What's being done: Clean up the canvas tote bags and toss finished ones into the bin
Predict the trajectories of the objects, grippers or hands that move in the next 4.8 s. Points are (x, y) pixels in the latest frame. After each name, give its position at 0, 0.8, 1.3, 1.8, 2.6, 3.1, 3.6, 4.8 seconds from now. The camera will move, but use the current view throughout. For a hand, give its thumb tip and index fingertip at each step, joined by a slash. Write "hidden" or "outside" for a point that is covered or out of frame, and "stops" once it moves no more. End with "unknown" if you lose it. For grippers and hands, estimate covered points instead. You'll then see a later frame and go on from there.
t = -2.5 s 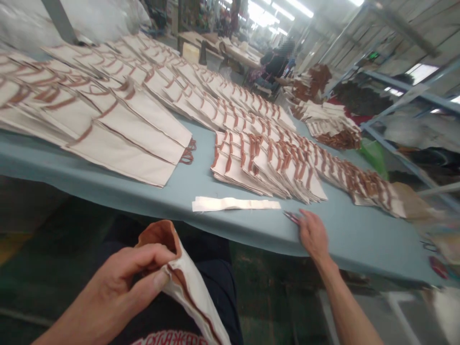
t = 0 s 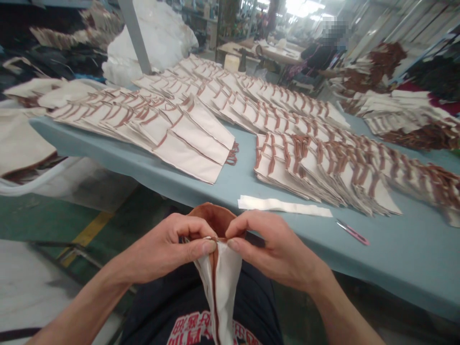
cream canvas tote bag with brown trim: (218, 274) (220, 278) (228, 273) (214, 278) (226, 271) (215, 268) (211, 293) (213, 281)
left hand: (218, 245)/(216, 257) (223, 247)/(214, 264) (215, 230)/(206, 245) (221, 219)/(210, 238) (221, 220)/(213, 235) (218, 233)/(211, 250) (212, 243)/(202, 268) (215, 242)/(206, 258)
right hand: (230, 239)/(228, 243) (233, 234)/(230, 244) (230, 224)/(227, 230) (217, 225)/(228, 233) (228, 254)/(217, 227) (233, 248)/(235, 212) (191, 273)/(201, 238) (213, 254)/(229, 249)

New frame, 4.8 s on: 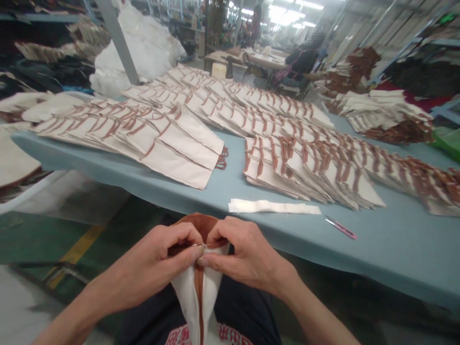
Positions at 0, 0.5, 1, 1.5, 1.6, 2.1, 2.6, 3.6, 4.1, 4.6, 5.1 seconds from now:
cream canvas tote bag with brown trim: (198, 289) (203, 256) (204, 271) (200, 275) (202, 274) (223, 271) (225, 267) (232, 271) (234, 272) (228, 290) (230, 280)
white fabric strip: (275, 207) (275, 207) (275, 207) (274, 205) (274, 205) (282, 204) (271, 202) (341, 187) (373, 191) (272, 189) (248, 229)
left hand: (200, 250)/(192, 267) (204, 238)/(193, 256) (217, 233)/(214, 244) (217, 232)/(216, 240) (218, 230)/(220, 232) (235, 224)/(238, 204) (236, 220)/(238, 203) (245, 224)/(252, 203) (247, 221)/(248, 201) (256, 254)/(266, 255) (223, 229)/(232, 209)
right hand: (198, 262)/(214, 255) (231, 222)/(233, 225) (237, 215)/(240, 211) (235, 207)/(235, 211) (238, 205)/(238, 211) (251, 197)/(252, 206) (302, 191)/(298, 201) (383, 174)/(372, 179) (404, 180)/(393, 191) (311, 171)/(299, 179) (278, 225)/(268, 228)

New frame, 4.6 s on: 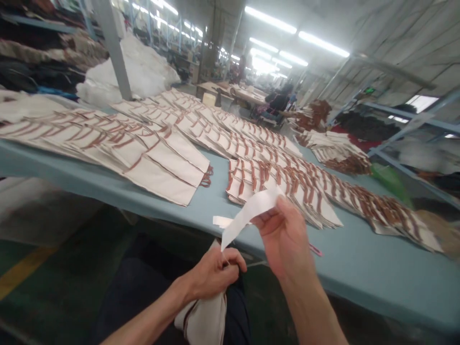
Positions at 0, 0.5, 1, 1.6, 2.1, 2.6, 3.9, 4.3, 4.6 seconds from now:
cream canvas tote bag with brown trim: (206, 314) (208, 300) (208, 297) (192, 312) (191, 309) (195, 298) (188, 271) (187, 280) (189, 281)
white fabric strip: (250, 208) (229, 246) (210, 244) (197, 234) (193, 231) (207, 234) (196, 264) (200, 272) (202, 278)
left hand: (235, 272)/(245, 274) (205, 246)/(215, 227) (208, 252)/(217, 258) (201, 249)/(211, 260) (196, 248)/(206, 251) (199, 243)/(197, 244) (200, 253)/(193, 271) (197, 252)/(188, 277) (199, 253)/(188, 279)
right hand: (277, 195)/(270, 200) (255, 241)/(247, 245) (255, 250)/(256, 244) (197, 235)/(192, 241) (196, 229)/(190, 237) (213, 221)/(209, 229) (200, 254)/(201, 263) (202, 261)/(204, 269) (202, 265)/(205, 275)

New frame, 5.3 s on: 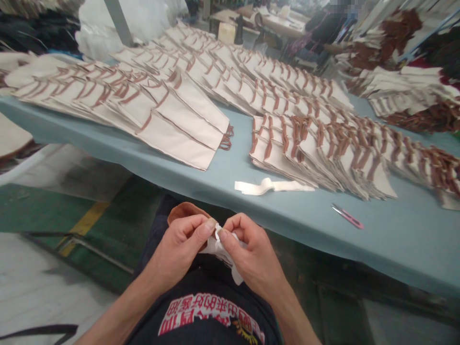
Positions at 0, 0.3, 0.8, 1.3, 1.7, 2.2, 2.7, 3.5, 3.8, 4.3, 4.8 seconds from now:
white fabric strip: (221, 241) (219, 238) (221, 237) (221, 246) (221, 250) (227, 238) (225, 240) (231, 236) (227, 236) (222, 234) (229, 237)
left hand: (216, 223)/(209, 245) (216, 223)/(208, 247) (215, 225)/(210, 248) (215, 225)/(208, 249) (216, 222)/(210, 243) (216, 219)/(213, 238) (217, 224)/(209, 236) (224, 219)/(215, 233) (224, 219)/(214, 235) (222, 219)/(214, 233) (230, 223)/(220, 239)
right hand: (219, 230)/(225, 240) (219, 232)/(226, 242) (220, 234)/(228, 243) (215, 232)/(225, 237) (212, 232)/(222, 236) (215, 229)/(223, 232) (214, 228)/(220, 230) (222, 233)/(225, 224) (227, 231)/(221, 235) (221, 230)/(217, 238) (234, 235)/(235, 242)

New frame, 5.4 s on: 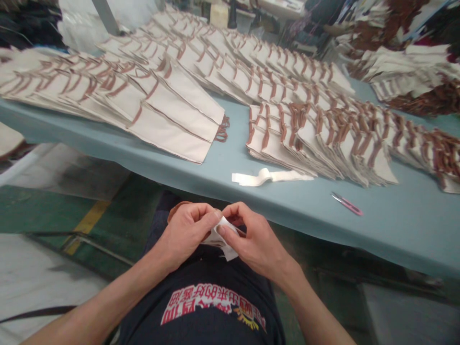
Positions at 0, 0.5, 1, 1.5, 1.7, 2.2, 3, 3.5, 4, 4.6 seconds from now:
cream canvas tote bag with brown trim: (212, 241) (209, 234) (229, 250) (220, 259) stops
white fabric strip: (226, 234) (224, 234) (220, 241) (217, 242) (217, 243) (212, 242) (216, 239) stops
left hand: (225, 213)/(215, 230) (225, 208)/(212, 231) (214, 234)/(225, 233) (209, 231)/(210, 228) (207, 230)/(210, 234) (195, 220)/(205, 228) (207, 229)/(212, 238) stops
right hand: (221, 227)/(221, 222) (223, 227)/(217, 202) (220, 226)/(210, 209) (219, 226)/(227, 231) (220, 227)/(225, 234) (222, 231)/(224, 237) (220, 228)/(222, 234) (222, 223)/(222, 230) stops

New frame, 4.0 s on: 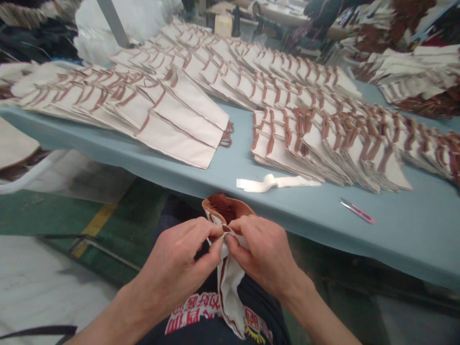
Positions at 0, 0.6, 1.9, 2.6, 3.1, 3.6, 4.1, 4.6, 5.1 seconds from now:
cream canvas tote bag with brown trim: (229, 270) (228, 271) (225, 276) (232, 278) (236, 280) (240, 282) (233, 277) (241, 270) (241, 281)
white fabric strip: (224, 245) (224, 245) (214, 259) (216, 260) (220, 260) (223, 264) (223, 252) (236, 250) (236, 263)
left hand: (213, 237)/(220, 246) (214, 237)/(219, 246) (209, 233)/(210, 240) (212, 242)/(208, 248) (214, 250)/(210, 257) (216, 252)/(208, 258) (216, 230)/(212, 233) (211, 216)/(206, 215) (226, 254)/(235, 249)
right hand: (233, 230)/(231, 238) (232, 229)/(230, 238) (225, 233)/(228, 237) (222, 247)/(231, 251) (223, 249)/(231, 251) (221, 253)/(233, 251) (228, 232)/(229, 239) (239, 238)/(241, 245) (236, 251)/(241, 257)

